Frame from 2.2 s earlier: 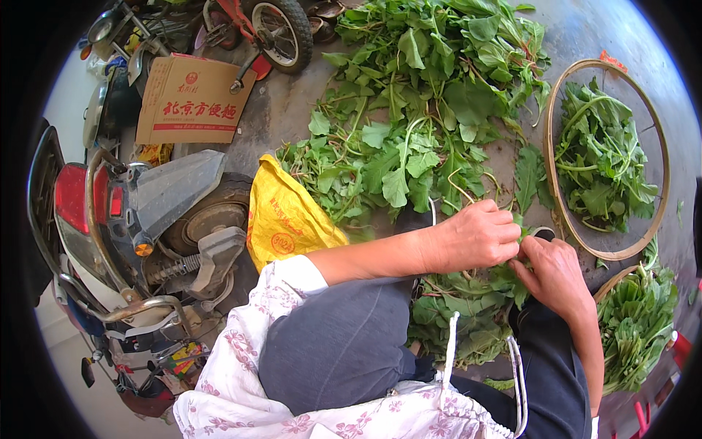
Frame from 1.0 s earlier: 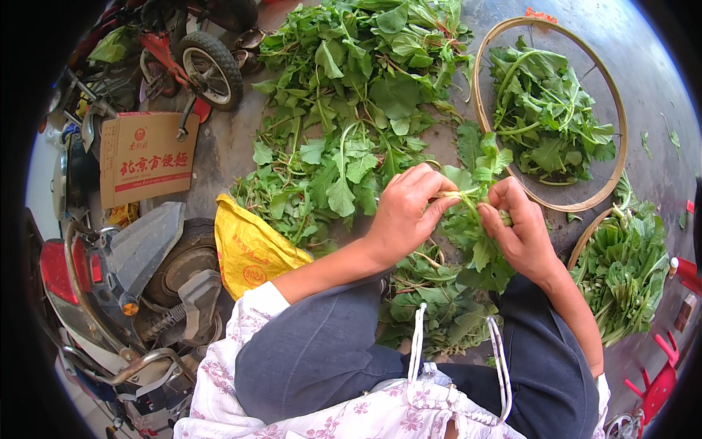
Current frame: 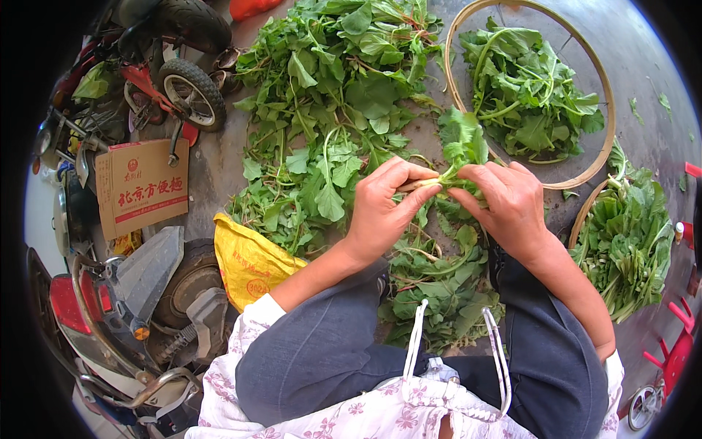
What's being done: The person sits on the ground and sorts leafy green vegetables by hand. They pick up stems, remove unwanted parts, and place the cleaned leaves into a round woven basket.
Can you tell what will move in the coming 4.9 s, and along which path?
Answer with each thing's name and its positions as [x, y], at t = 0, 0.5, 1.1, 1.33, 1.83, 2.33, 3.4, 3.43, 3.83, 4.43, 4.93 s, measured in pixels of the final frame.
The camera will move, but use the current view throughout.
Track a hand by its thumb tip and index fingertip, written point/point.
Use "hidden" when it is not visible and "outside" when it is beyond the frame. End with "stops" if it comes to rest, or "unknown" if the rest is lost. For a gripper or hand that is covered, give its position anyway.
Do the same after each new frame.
leafy green plant with long pale root: [458, 162] [457, 170] [465, 172] [451, 193] [453, 190] [460, 199] [461, 259] [464, 265] [498, 222] [534, 80] [534, 80]
left hand: [435, 187]/[432, 176] [436, 192]/[439, 171] [417, 171]/[438, 171] [397, 156]/[417, 159] [426, 175]/[442, 189] [446, 199]/[456, 218] [441, 196]/[446, 181] [440, 196]/[446, 182] [441, 207]/[441, 204] [340, 136]/[333, 124] [324, 134]/[322, 129]
right hand: [458, 192]/[475, 184] [455, 193]/[471, 189] [459, 196]/[464, 200] [480, 180]/[491, 191] [467, 192]/[459, 165] [473, 196]/[465, 174] [462, 194]/[465, 205] [462, 193]/[463, 209] [547, 130]/[532, 144] [534, 135]/[544, 110] [482, 179]/[482, 166]

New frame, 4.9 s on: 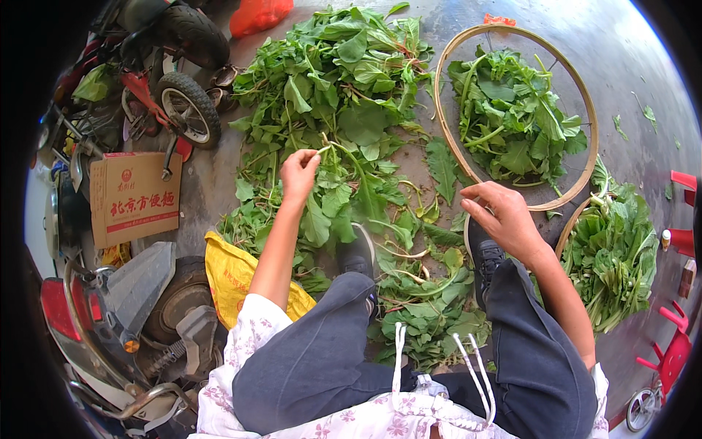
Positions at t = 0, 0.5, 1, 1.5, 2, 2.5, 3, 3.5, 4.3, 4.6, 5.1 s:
broad-leaved green plant with curved pale stem: [335, 192] [355, 187] [452, 195] [438, 230] [419, 224] [437, 245] [430, 247] [424, 253] [446, 244] [440, 238] [455, 244]
left hand: [317, 158]/[315, 153] [346, 164]/[352, 157] [413, 200]/[420, 188] [423, 210]/[427, 197] [404, 186]/[405, 183] [428, 212]/[427, 209] [429, 216]/[430, 220] [416, 201]/[420, 207] [428, 218]/[427, 211] [419, 197]/[416, 195] [431, 212]/[430, 212]
right hand: [468, 204]/[467, 192] [445, 213]/[440, 205] [464, 199]/[474, 181] [448, 216]/[451, 208] [442, 250]/[455, 234] [434, 229]/[442, 217] [442, 241]/[442, 227] [454, 213]/[439, 218] [437, 219]/[446, 224] [446, 201]/[438, 209] [440, 228]/[443, 240]

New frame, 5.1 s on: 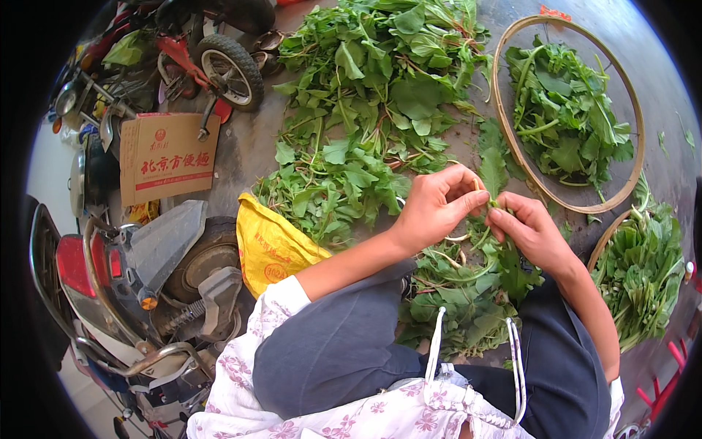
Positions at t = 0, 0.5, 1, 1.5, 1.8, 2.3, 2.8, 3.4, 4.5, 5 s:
broad-leaved green plant with curved pale stem: [502, 233] [586, 173] [576, 100] stops
leafy green plant with thin reddish root: hidden hidden [374, 144] [369, 125] [445, 157] [487, 187] [487, 211] [489, 193] [485, 198] [481, 226]
left hand: [483, 196]/[481, 196] [463, 248]/[467, 241] [381, 134]/[375, 124] [359, 116]/[363, 112] [428, 135]/[446, 145] [475, 173]/[482, 162] [476, 201]/[481, 196] [484, 187]/[482, 181] [484, 197]/[482, 189] [484, 203]/[480, 200]
right hand: [490, 213]/[491, 226] [612, 153]/[599, 139] [555, 152]/[559, 120] [512, 191]/[510, 172] [499, 193]/[493, 180] [496, 196]/[489, 187] [499, 206]/[490, 215] [498, 196]/[490, 185] [492, 206]/[498, 191] [493, 211]/[492, 207]

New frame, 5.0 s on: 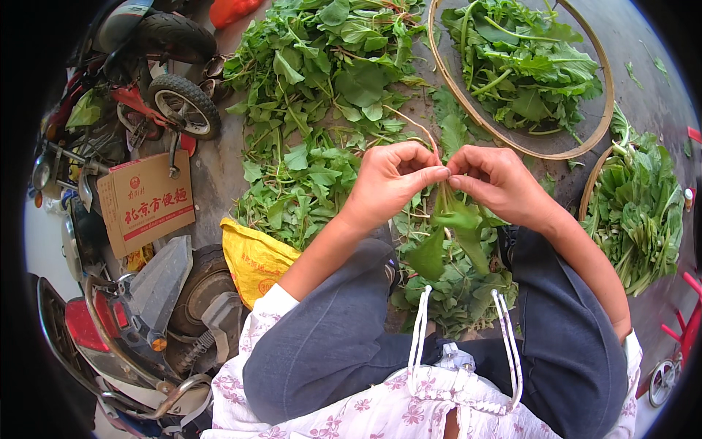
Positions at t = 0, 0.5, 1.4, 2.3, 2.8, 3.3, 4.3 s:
leafy green plant with thin reddish root: [445, 198] [445, 181] [437, 188] [451, 169] [457, 185] [454, 171] [565, 46]
left hand: [442, 173]/[439, 171] [437, 161]/[439, 159] [435, 177]/[438, 177] [441, 168]/[439, 170] [439, 161]/[439, 157] [427, 148]/[431, 149] [438, 248]/[445, 237]
right hand: [455, 179]/[453, 176] [454, 166]/[457, 164] [453, 193]/[458, 181] [457, 186]/[462, 179] [466, 153]/[462, 163] [452, 167]/[450, 166] [599, 34]/[587, 10]

